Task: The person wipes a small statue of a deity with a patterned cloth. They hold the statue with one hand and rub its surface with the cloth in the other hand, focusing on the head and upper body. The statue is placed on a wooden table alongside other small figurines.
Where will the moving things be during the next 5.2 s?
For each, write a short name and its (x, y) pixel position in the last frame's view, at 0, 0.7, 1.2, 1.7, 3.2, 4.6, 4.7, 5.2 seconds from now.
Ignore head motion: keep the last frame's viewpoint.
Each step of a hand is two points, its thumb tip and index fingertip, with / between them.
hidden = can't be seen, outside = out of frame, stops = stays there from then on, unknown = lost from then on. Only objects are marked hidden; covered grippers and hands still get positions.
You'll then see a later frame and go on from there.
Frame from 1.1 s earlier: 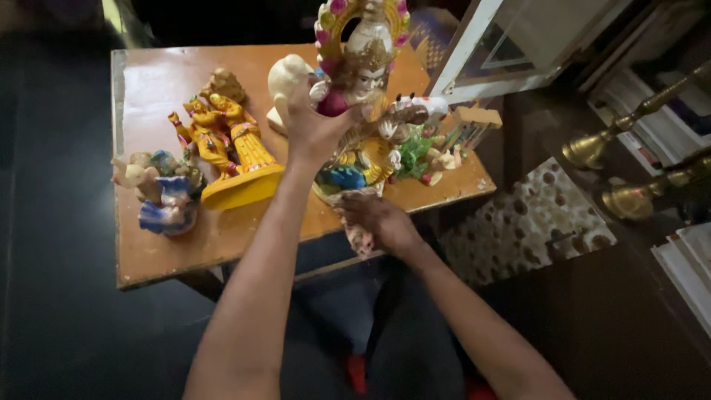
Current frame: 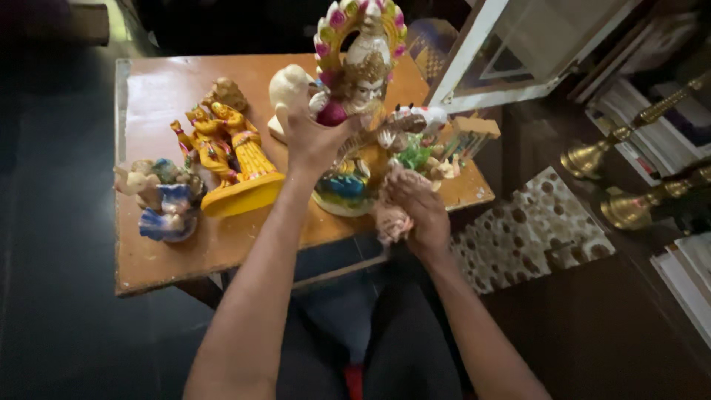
pink patterned cloth: (394, 211) (417, 160) (496, 117) (393, 161) (403, 182) (377, 182) (383, 188) (378, 175)
right hand: (400, 204)/(389, 188) (401, 165)/(402, 158) (471, 124)/(498, 117) (388, 162)/(390, 127) (397, 185)/(406, 163) (378, 173)/(381, 156) (388, 184)/(389, 165) (385, 174)/(383, 146)

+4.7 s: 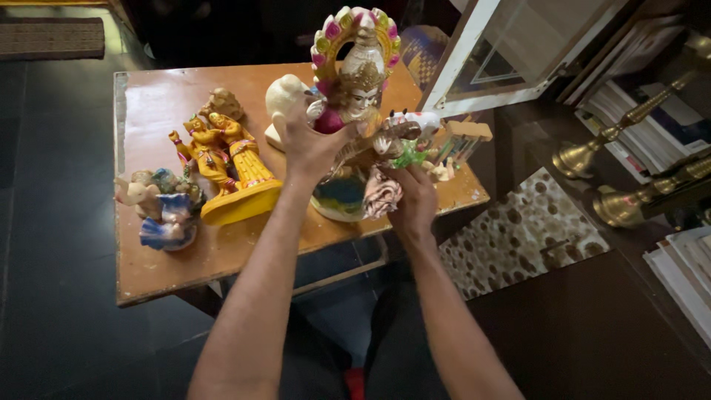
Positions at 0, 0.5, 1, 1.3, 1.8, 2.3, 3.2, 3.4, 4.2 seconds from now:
pink patterned cloth: (381, 192) (376, 179) (384, 206) (379, 213) (349, 236) (345, 241) (368, 182) (389, 191) (345, 192)
left hand: (368, 123)/(337, 97) (367, 122)/(332, 96) (369, 120)/(331, 94) (364, 119)/(335, 91) (367, 123)/(330, 93) (366, 121)/(328, 90) (362, 120)/(332, 95) (360, 122)/(335, 91) (353, 112)/(326, 98)
right hand: (386, 188)/(386, 170) (383, 179)/(381, 151) (381, 206)/(381, 194) (390, 196)/(379, 194) (354, 226)/(349, 208) (350, 241)/(340, 212) (366, 180)/(359, 157) (383, 186)/(382, 160) (350, 192)/(345, 162)

